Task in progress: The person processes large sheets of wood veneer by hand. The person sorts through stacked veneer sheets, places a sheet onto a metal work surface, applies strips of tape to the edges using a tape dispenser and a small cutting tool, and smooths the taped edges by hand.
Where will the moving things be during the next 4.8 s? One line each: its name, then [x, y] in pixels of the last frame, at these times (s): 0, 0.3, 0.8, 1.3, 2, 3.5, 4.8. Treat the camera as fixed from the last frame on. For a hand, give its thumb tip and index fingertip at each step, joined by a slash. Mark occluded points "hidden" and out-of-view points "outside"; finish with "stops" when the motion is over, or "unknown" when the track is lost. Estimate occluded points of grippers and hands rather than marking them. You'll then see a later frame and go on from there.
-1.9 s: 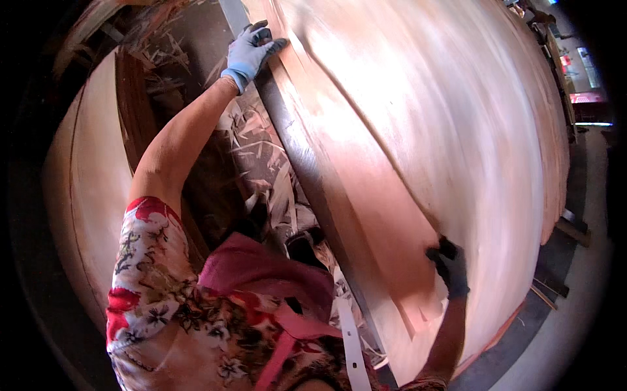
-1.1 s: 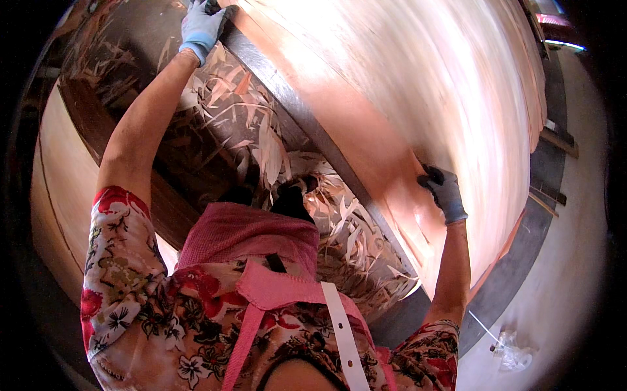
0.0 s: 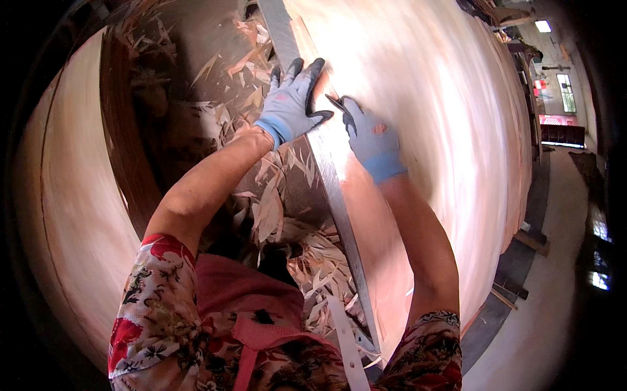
black utility knife: [336, 104] [325, 88] [354, 133] [373, 183] [355, 300] [373, 197] [359, 204]
narrow veneer offcut: [305, 41] [305, 41] [305, 41] [285, 72] [282, 84] [282, 84] hidden
left hand: [328, 113]/[319, 61] [331, 115]/[321, 60] [348, 142]/[351, 97] [357, 181]/[366, 156] [350, 193]/[358, 166] [342, 189]/[363, 175] [354, 332]/[379, 272]
right hand: [351, 121]/[346, 104] [346, 106]/[327, 85] [374, 154]/[359, 131] [387, 207]/[377, 183] [351, 317]/[360, 299] [385, 197]/[392, 190] [375, 175]/[384, 162]

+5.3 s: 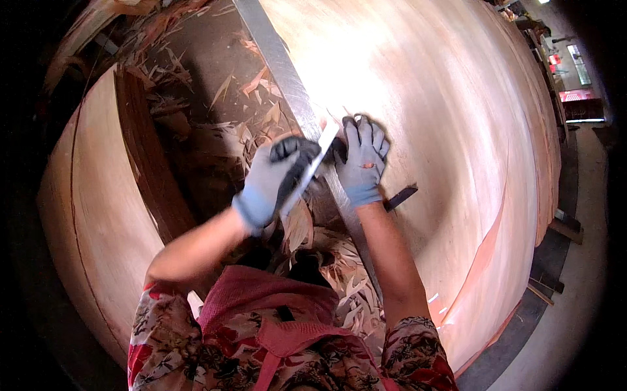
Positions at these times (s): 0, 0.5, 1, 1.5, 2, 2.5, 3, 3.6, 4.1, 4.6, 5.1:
white perforated tape strip: [311, 168] [310, 143] [291, 117] [355, 191] [371, 205] [384, 213] [371, 206] [352, 196] [374, 268] [368, 268] [308, 248]
left hand: [308, 154]/[318, 152] [323, 114]/[326, 122] [275, 121]/[277, 122] [364, 192]/[366, 195] [381, 211]/[381, 212] [383, 216]/[377, 214] [381, 214]/[379, 214] [346, 207]/[348, 205] [370, 274]/[371, 274] [373, 275]/[369, 264] [303, 255]/[309, 252]
right hand: [339, 143]/[351, 120] [339, 142]/[336, 112] [335, 144]/[324, 120] [421, 194]/[443, 175] [382, 233]/[416, 216] [373, 235]/[406, 217] [371, 236]/[401, 216] [381, 236]/[387, 217] [404, 295]/[428, 286] [371, 292]/[383, 276] [402, 284]/[412, 268]

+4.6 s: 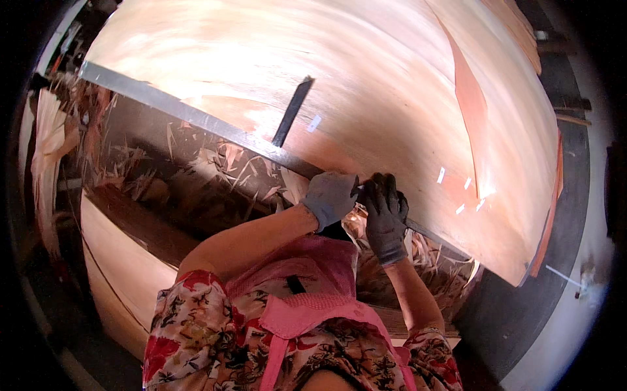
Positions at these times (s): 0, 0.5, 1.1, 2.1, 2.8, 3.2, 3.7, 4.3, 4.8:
black utility knife: [293, 111] [293, 111] [293, 111] [293, 111] [292, 103] [282, 89] [324, 159] [442, 248] [476, 278]
white perforated tape strip: [359, 188] [280, 209] [216, 173] [202, 102] hidden hidden hidden hidden hidden
left hand: [353, 192]/[344, 184] [274, 216]/[279, 210] [213, 182]/[220, 181] [216, 109]/[207, 117] [300, 119]/[278, 102] [280, 110]/[272, 102] [304, 191]/[310, 185] [407, 194]/[424, 167] [410, 168]/[431, 144]
right hand: [366, 210]/[365, 187] [385, 182]/[382, 159] [387, 85]/[390, 69] [383, 86]/[388, 69] [385, 84]/[388, 68] [384, 83]/[388, 66] [330, 174]/[327, 152] [369, 252]/[377, 237] [463, 270]/[474, 269]

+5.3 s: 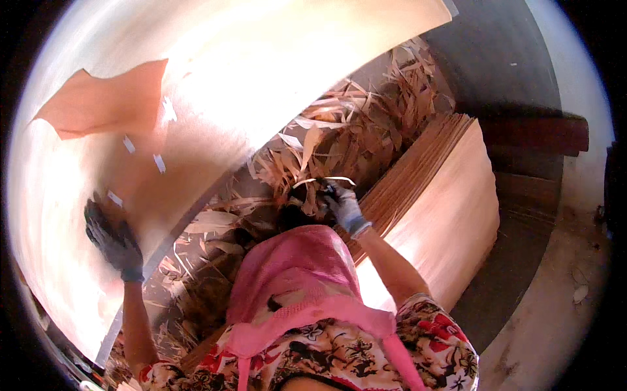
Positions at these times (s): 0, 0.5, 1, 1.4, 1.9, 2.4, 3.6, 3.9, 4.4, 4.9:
black utility knife: [327, 191] [290, 243] [259, 207] [125, 193] [105, 192] [89, 187] [90, 192] [109, 208] [244, 162] [275, 112]
pale jagged veneer piece: hidden hidden hidden hidden [195, 248] [195, 248] [204, 235] [231, 265] [228, 208] [236, 151]
left hand: [121, 214]/[93, 199] [121, 209]/[96, 194] [207, 276]/[195, 258] [229, 295]/[223, 289] [266, 258]/[264, 258] [267, 243]/[267, 242] [233, 240]/[229, 230] [272, 294]/[254, 270] [312, 255]/[307, 227] [286, 230]/[275, 210]
right hand: [321, 197]/[320, 183] [290, 255]/[286, 244] [245, 226]/[233, 215] [122, 212]/[98, 225] [105, 207]/[94, 227] [92, 207]/[84, 209] [93, 211]/[85, 219] [110, 221]/[99, 246] [266, 209]/[253, 207] [276, 155]/[267, 152]

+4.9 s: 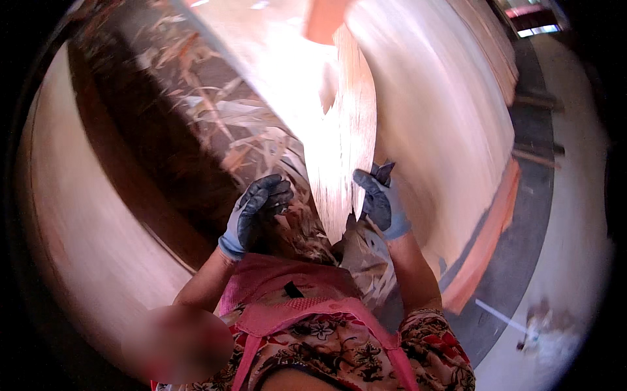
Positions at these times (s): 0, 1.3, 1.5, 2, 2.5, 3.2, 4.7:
black utility knife: [383, 173] [358, 207] [350, 201] [380, 207] [363, 205] [359, 201] [300, 176]
pale jagged veneer piece: [343, 137] [326, 189] [327, 192] [354, 192] [331, 195] [326, 192] [316, 202]
left hand: [261, 195]/[276, 180] [278, 199]/[285, 180] [280, 197]/[286, 180] [276, 196]/[280, 178] [263, 179]/[261, 161] [283, 169]/[286, 149] [288, 167]/[291, 144]
right hand: [356, 176]/[352, 167] [349, 212]/[357, 200] [342, 207]/[352, 196] [362, 211]/[363, 207] [350, 209]/[351, 207] [348, 206]/[348, 201] [308, 190]/[302, 172]

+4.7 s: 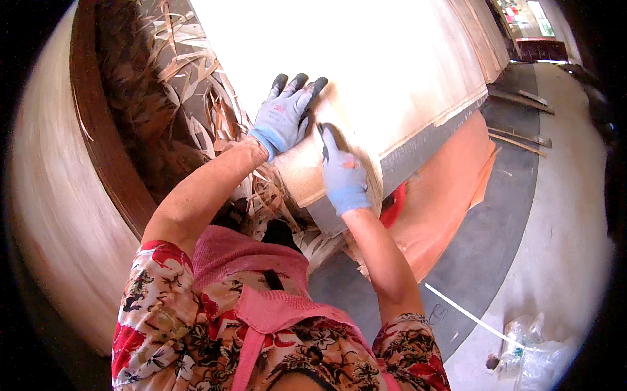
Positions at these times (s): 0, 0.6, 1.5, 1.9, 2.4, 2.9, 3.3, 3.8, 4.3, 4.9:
black utility knife: [323, 134] [356, 145] [321, 105] [379, 185] [348, 152] [346, 150] [348, 150] [351, 149] [399, 131] [392, 125]
left hand: [311, 115]/[324, 78] [324, 125]/[326, 79] [324, 124]/[329, 82] [323, 124]/[328, 96] [321, 120]/[324, 85] [279, 71]/[291, 54] [286, 145]/[304, 112] [267, 151]/[280, 122] [169, 171]/[168, 153] [167, 221]/[168, 212]
right hand: [330, 156]/[327, 129] [367, 170]/[361, 142] [345, 126]/[324, 109] [395, 200]/[380, 181] [342, 164]/[346, 154] [338, 159]/[346, 151] [338, 160]/[346, 152] [344, 162]/[346, 151] [389, 138]/[385, 132] [389, 159]/[399, 142]

